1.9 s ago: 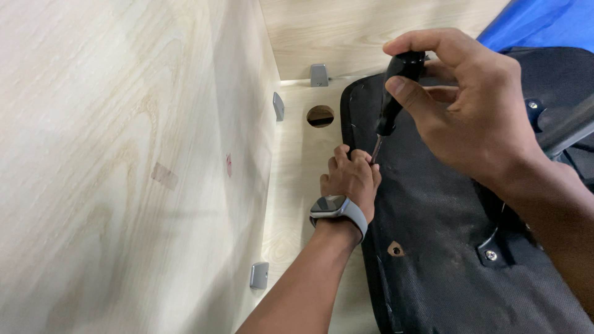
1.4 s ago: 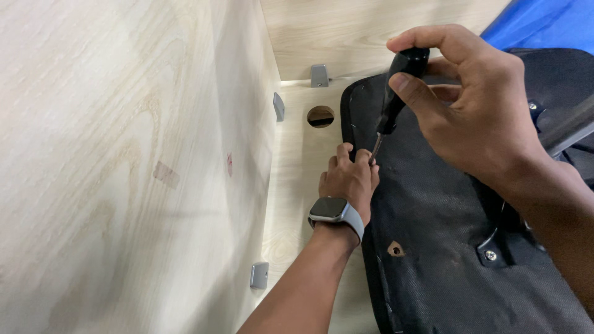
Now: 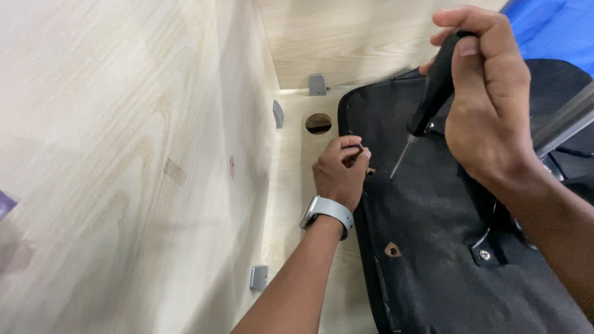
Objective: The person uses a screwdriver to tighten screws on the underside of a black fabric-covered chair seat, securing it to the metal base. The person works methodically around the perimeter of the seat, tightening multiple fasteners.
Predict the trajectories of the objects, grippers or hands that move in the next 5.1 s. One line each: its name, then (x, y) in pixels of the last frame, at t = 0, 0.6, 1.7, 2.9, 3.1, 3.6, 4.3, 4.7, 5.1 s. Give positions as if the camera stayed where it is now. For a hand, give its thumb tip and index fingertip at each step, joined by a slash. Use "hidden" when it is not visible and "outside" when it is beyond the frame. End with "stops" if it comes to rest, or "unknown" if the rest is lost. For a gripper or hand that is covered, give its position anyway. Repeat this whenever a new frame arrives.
black-handled screwdriver: (430, 105) (458, 183) (500, 233) outside outside outside outside outside outside
silver screw: (359, 148) (382, 132) (414, 168) (574, 183) (589, 185) outside outside outside hidden
left hand: (366, 151)/(359, 142) (383, 143)/(380, 123) (403, 167)/(403, 138) (493, 176)/(504, 168) (517, 175)/(526, 180) (465, 157)/(474, 155) (443, 165)/(449, 162) (442, 163)/(446, 158) (457, 171)/(451, 159)
right hand: (469, 37)/(441, 21) (401, 113)/(414, 104) (423, 176)/(430, 178) outside/(579, 198) outside/(592, 196) outside outside outside outside

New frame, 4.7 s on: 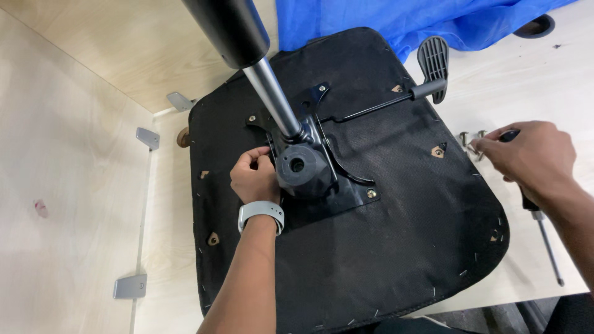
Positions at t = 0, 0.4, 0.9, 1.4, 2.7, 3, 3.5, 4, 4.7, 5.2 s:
black-handled screwdriver: (533, 202) (524, 151) (409, 131) (310, 175) (252, 201) (253, 200) (234, 213) (258, 194) (246, 196) (240, 195)
left hand: (261, 154)/(268, 149) (272, 158)/(272, 148) (286, 195)/(286, 180) (296, 226)/(289, 198) (299, 229)/(296, 215) (300, 228)/(295, 215) (300, 228)/(294, 213) (300, 227)/(294, 213) (299, 226)/(294, 215) (296, 224)/(293, 216)
right hand: (478, 147)/(493, 152) (459, 88)/(472, 86) (409, 97)/(389, 82) (292, 157)/(299, 144) (241, 193)/(233, 164) (242, 191)/(234, 162) (237, 220)/(205, 185) (264, 191)/(240, 174) (254, 183)/(237, 172) (247, 183)/(222, 155)

